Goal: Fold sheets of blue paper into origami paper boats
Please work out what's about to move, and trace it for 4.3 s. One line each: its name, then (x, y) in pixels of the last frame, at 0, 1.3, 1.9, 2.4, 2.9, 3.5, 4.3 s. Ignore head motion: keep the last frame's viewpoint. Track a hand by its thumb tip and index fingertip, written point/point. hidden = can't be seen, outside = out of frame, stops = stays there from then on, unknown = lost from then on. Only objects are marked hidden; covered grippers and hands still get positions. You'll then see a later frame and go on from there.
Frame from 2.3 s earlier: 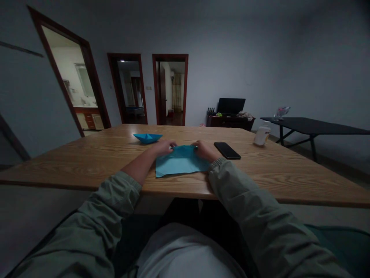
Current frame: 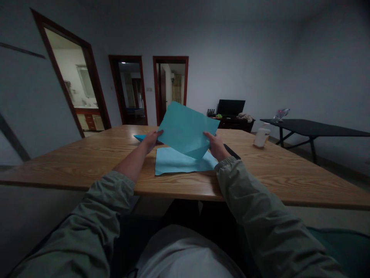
light blue origami paper: (187, 130) (180, 153) (178, 158) stops
left hand: (164, 130)/(165, 133) (156, 153)/(161, 146) (159, 153)/(158, 149) (159, 155)/(158, 153) unknown
right hand: (204, 132)/(205, 131) (196, 145)/(201, 139) (195, 150)/(199, 150) (196, 151)/(199, 146) (197, 151)/(200, 149) (197, 152)/(202, 151) (190, 151)/(197, 147)

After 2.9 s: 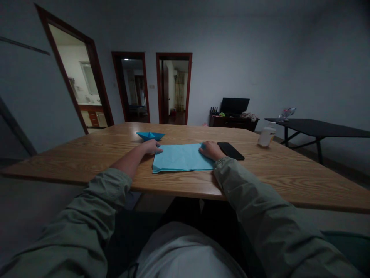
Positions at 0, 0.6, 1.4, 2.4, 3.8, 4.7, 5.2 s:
darker blue origami paper: (150, 136) (150, 136) (150, 136) (154, 135) (192, 131) (189, 134) (186, 143)
right hand: (200, 149)/(203, 147) (201, 150)/(206, 149) (194, 149)/(200, 145) (197, 145)/(197, 140) (200, 131)/(200, 131) (194, 136)/(192, 132) (188, 143)/(188, 141)

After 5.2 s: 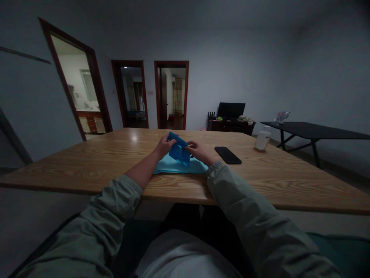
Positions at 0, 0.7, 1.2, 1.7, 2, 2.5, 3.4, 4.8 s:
darker blue origami paper: (180, 149) (182, 151) (183, 146) (182, 150) (179, 140) (183, 130) (184, 138) (186, 143)
left hand: (176, 141)/(178, 136) (181, 143)/(182, 136) (177, 137)/(181, 139) (181, 139)/(183, 140) (172, 132)/(173, 130) (172, 130)/(174, 128) (178, 133)/(179, 133) (184, 138)/(183, 138)
right hand: (185, 148)/(185, 146) (187, 148)/(184, 150) (187, 145)/(185, 148) (188, 144)/(187, 145) (192, 140)/(188, 137) (192, 134)/(188, 135) (190, 137)/(187, 134) (186, 144)/(185, 146)

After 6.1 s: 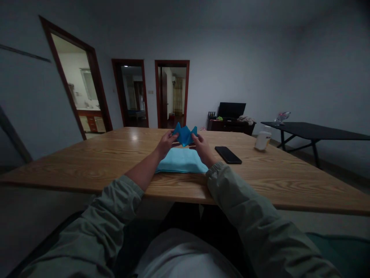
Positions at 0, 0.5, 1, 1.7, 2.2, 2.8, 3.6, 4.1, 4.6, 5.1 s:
darker blue origami paper: (185, 135) (185, 137) (188, 132) (184, 138) (185, 135) (185, 138) (184, 139) (184, 141) (184, 145) (184, 146)
left hand: (179, 134)/(179, 132) (183, 139)/(182, 138) (184, 142)/(177, 125) (180, 136)/(180, 134) (179, 137)/(178, 133) (182, 139)/(181, 134) (184, 141)/(182, 136) (184, 139)/(183, 139) (184, 139)/(184, 142) (184, 141)/(184, 143)
right hand: (192, 134)/(190, 136) (190, 137)/(190, 141) (194, 132)/(194, 136) (188, 139)/(188, 133) (189, 137)/(192, 131) (189, 138)/(189, 138) (187, 140)/(189, 139) (190, 138)/(189, 141) (188, 139)/(188, 142) (187, 141)/(186, 143)

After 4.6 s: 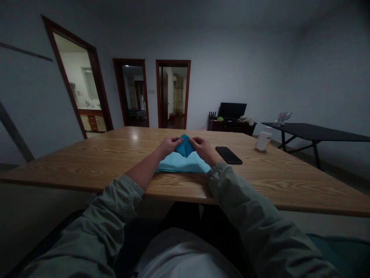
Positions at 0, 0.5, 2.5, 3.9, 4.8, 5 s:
left hand: (185, 139)/(184, 142) (185, 141)/(184, 143) (184, 149)/(184, 136) (185, 143)/(184, 138) (174, 144)/(177, 140) (173, 149)/(177, 147)

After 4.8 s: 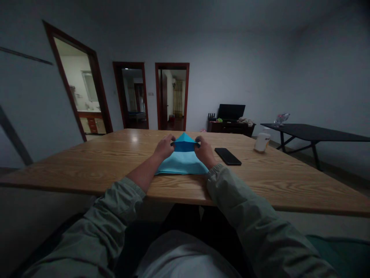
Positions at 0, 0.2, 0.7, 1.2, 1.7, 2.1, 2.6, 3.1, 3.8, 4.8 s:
darker blue origami paper: (185, 143) (184, 150) (183, 157) (183, 155) (184, 148) (186, 142) (188, 144) (188, 148) (185, 152) (181, 152)
left hand: (173, 146)/(176, 142) (172, 151)/(176, 149) (174, 162)/(175, 157) (173, 159)/(173, 155) (173, 148)/(171, 148) (176, 141)/(172, 146) (170, 137)/(169, 140) (170, 144)/(170, 143) (170, 142)/(168, 142) (162, 140)/(160, 142)
right hand: (196, 146)/(194, 141) (198, 151)/(192, 148) (190, 162)/(192, 160) (194, 159)/(194, 157) (199, 150)/(199, 148) (200, 140)/(202, 143) (207, 135)/(208, 136) (209, 136)/(212, 138) unknown

